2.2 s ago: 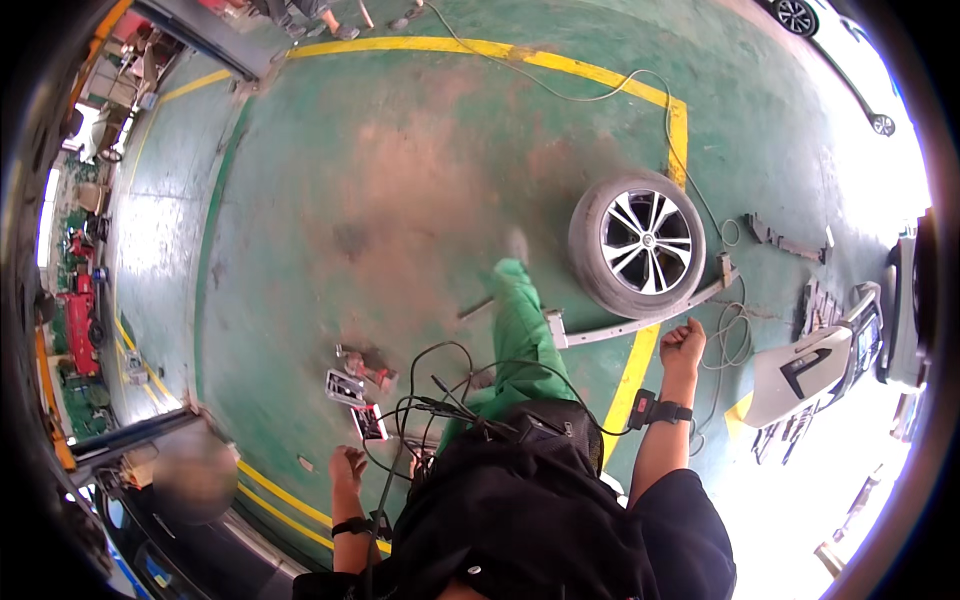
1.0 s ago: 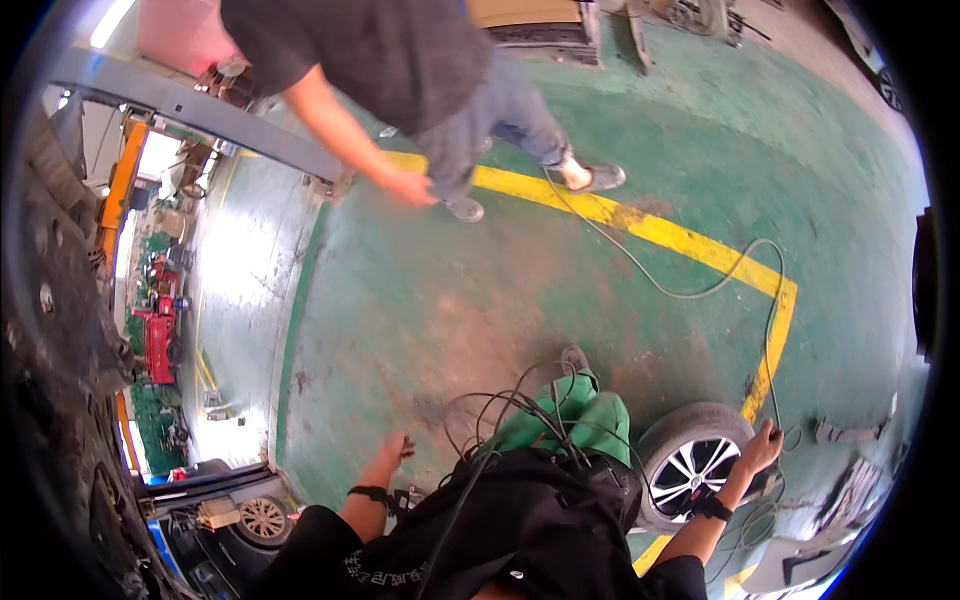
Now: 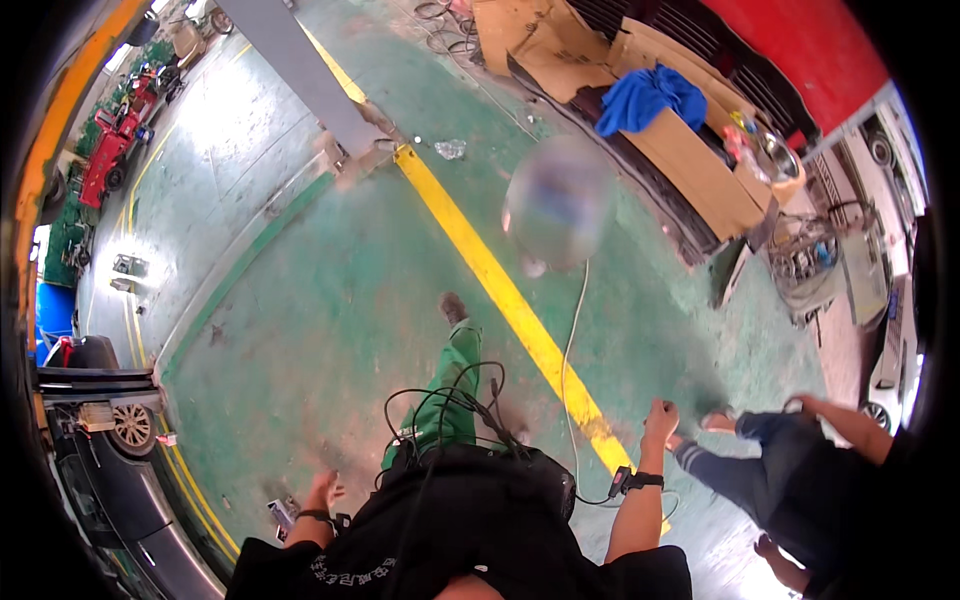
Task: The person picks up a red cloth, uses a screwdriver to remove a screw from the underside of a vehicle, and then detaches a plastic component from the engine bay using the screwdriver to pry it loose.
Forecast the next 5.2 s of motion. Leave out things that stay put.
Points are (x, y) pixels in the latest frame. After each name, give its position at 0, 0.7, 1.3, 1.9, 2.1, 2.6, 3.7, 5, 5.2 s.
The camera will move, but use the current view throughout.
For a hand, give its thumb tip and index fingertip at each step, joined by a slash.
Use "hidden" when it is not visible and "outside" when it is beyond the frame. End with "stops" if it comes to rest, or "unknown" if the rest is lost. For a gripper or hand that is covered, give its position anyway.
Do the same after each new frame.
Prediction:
left hand: (335, 471)/(335, 473) (314, 204)/(312, 211) (361, 137)/(364, 148) (321, 58)/(320, 66) (337, 54)/(339, 62) (323, 22)/(322, 28) (289, 8)/(286, 10) outside outside
right hand: (656, 400)/(655, 410) (577, 99)/(579, 101) outside outside outside outside outside outside outside

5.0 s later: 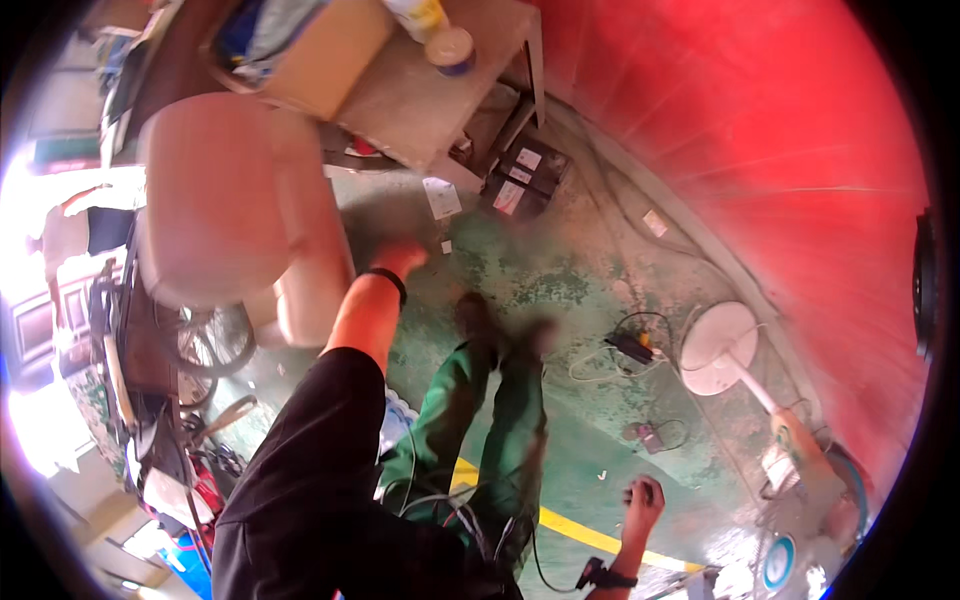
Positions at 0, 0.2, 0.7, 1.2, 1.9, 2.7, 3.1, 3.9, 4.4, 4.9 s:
long red cloth strip: (362, 147) (365, 156) (376, 182) (389, 209) outside outside outside outside outside hidden
left hand: (418, 256)/(411, 251) (367, 194)/(359, 189) (336, 146)/(323, 143) (404, 224)/(391, 226) outside outside outside outside unknown
right hand: (638, 484)/(640, 481) (628, 492)/(629, 489) (620, 414)/(620, 411) (605, 458)/(604, 455) outside outside outside outside outside outside

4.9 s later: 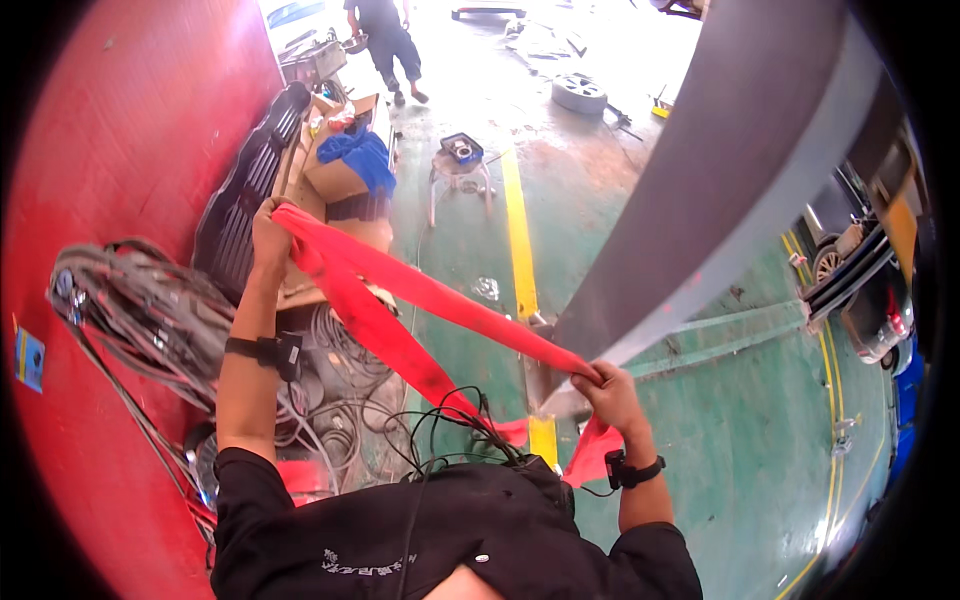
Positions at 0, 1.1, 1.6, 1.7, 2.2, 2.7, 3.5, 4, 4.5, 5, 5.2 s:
long red cloth strip: (405, 282) (508, 84) (542, 50) (544, 47) (546, 51) (549, 47) (581, 31) (606, 44) (615, 37) (651, 27) (662, 22)
left hand: (290, 211)/(297, 205) (467, 45)/(457, 51) (513, 13)/(505, 17) (515, 11)/(508, 15) (518, 18)/(513, 22) (524, 22)/(520, 25) (557, 19)/(552, 22) (584, 37)/(582, 38) (590, 32)/(593, 32) (647, 23)/(659, 26) (660, 19)/(664, 22)
right hand: (574, 380)/(579, 377) (605, 141)/(611, 146) (630, 119)/(629, 121) (630, 116)/(630, 119) (623, 101)/(621, 103) (618, 72)/(620, 77) (627, 50)/(628, 52) (640, 54)/(641, 56) (639, 39)/(642, 43) (650, 30)/(652, 32) (661, 22)/(664, 24)

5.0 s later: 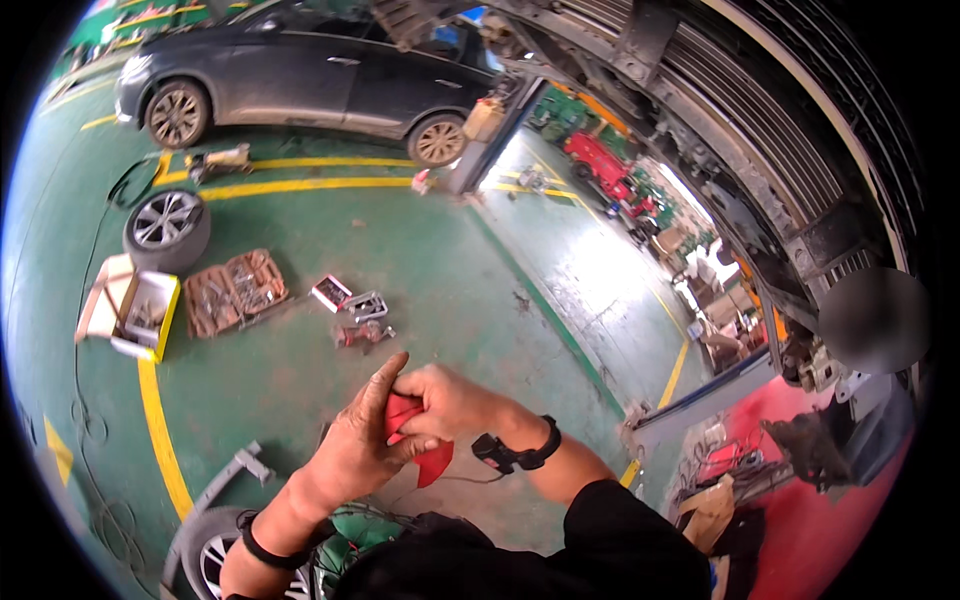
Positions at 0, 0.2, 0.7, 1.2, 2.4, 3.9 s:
long red cloth strip: (405, 420) (400, 331) (332, 186) (510, 173) (543, 195) (570, 197)
left hand: (432, 445)/(398, 362) (411, 341)/(398, 315) (439, 107)/(437, 100) (650, 91)/(659, 100) (664, 103)/(704, 103) (685, 123)/(721, 126)
right hand: (410, 426)/(391, 412) (413, 340)/(402, 320) (524, 148)/(531, 137) (702, 144)/(707, 108) (701, 157)/(726, 119) (738, 207)/(756, 165)

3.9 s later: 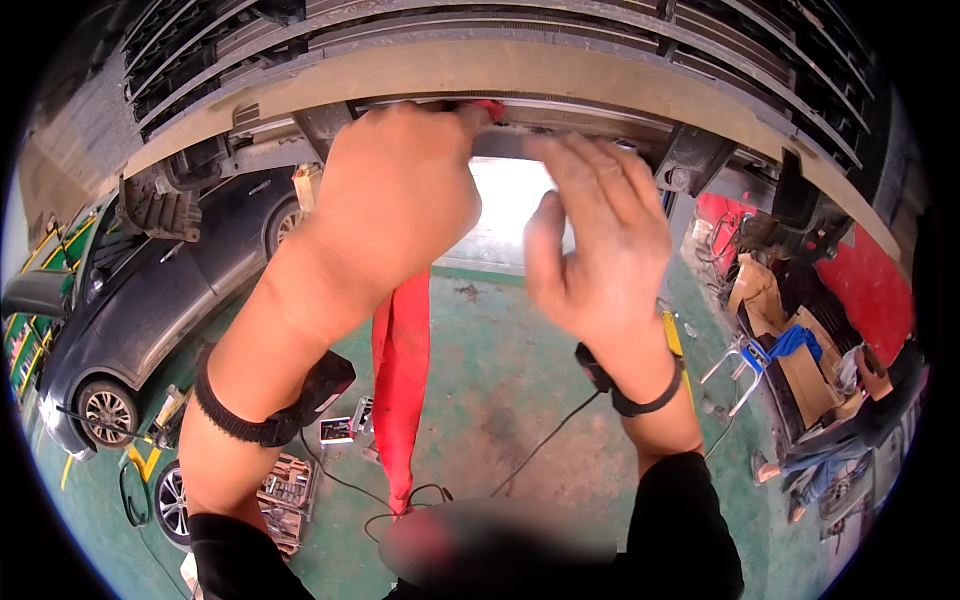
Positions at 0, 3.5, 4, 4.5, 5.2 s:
long red cloth strip: (399, 360) hidden hidden hidden (642, 392)
left hand: (432, 163)/(473, 113) outside outside outside unknown

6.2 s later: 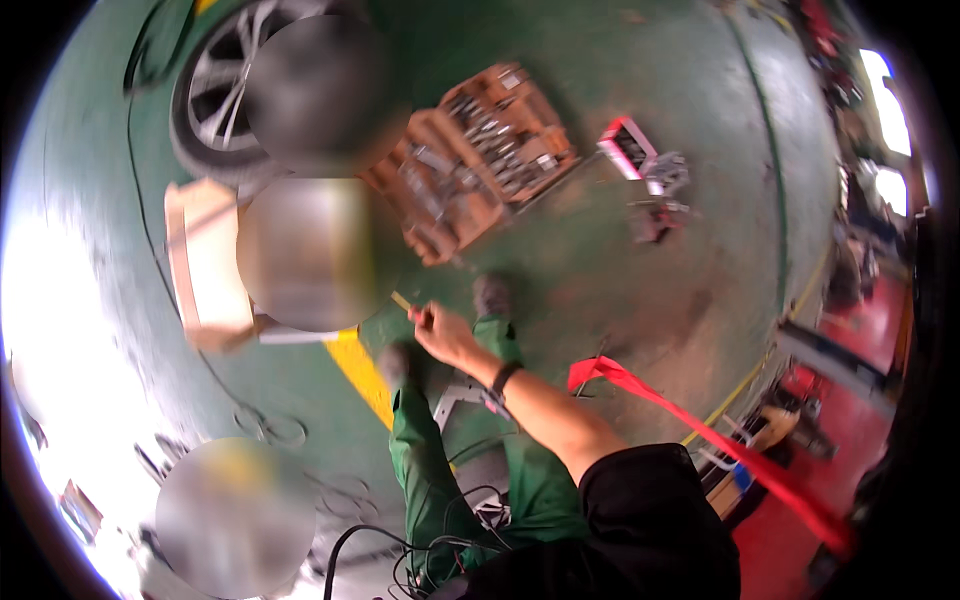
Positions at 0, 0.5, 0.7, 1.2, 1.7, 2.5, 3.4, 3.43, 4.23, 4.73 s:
long red cloth strip: (720, 439) (720, 439) (720, 439) (720, 439) (720, 439) (720, 439) (841, 493) (841, 490) (862, 434) (865, 432)
red and black handled screwdriver: (414, 310) (770, 482) (776, 559) hidden hidden hidden outside outside (740, 594) (778, 578)
left hand: (333, 537)/(337, 538) (248, 371)/(252, 372) (339, 338)/(339, 338) (753, 450)/(750, 435) (754, 460)/(751, 442) (782, 432)/(778, 421) unknown
right hand: (421, 323)/(425, 317) (746, 514)/(761, 495) (752, 581)/(762, 572) unknown

